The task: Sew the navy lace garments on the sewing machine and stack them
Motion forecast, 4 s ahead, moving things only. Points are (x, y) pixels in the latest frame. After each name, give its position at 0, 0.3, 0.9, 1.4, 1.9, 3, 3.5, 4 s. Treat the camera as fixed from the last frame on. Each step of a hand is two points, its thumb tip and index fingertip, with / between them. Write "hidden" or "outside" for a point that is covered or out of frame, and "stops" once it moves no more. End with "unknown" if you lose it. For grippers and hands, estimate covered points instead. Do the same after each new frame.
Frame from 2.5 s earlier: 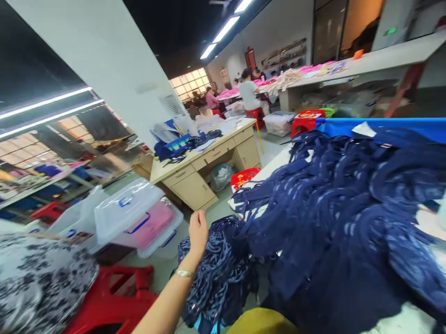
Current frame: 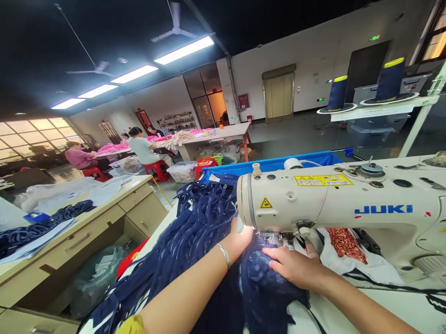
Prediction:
navy lace garment: (261, 276) (270, 283) (268, 283) (269, 280) (267, 282) (267, 284) stops

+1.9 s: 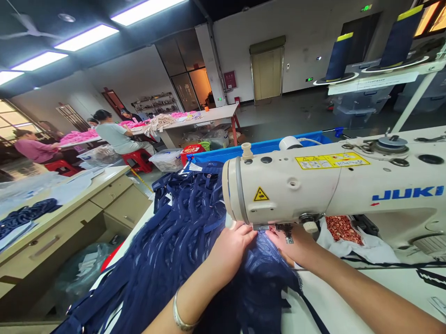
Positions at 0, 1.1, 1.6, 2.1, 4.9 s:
navy lace garment: (261, 274) (261, 275) (261, 276) (261, 277) (245, 283)
left hand: (250, 239)/(260, 234) (248, 239)/(256, 233) (249, 239)/(256, 233) (247, 238)/(256, 233) (252, 233)/(247, 229)

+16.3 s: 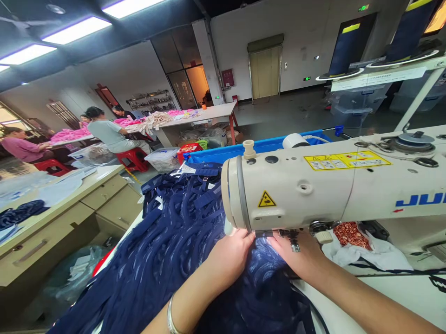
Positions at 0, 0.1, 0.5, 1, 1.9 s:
right hand: (272, 231)/(268, 227) (273, 232)/(269, 227) (273, 234)/(273, 232) (274, 233)/(272, 228) (274, 231)/(276, 234)

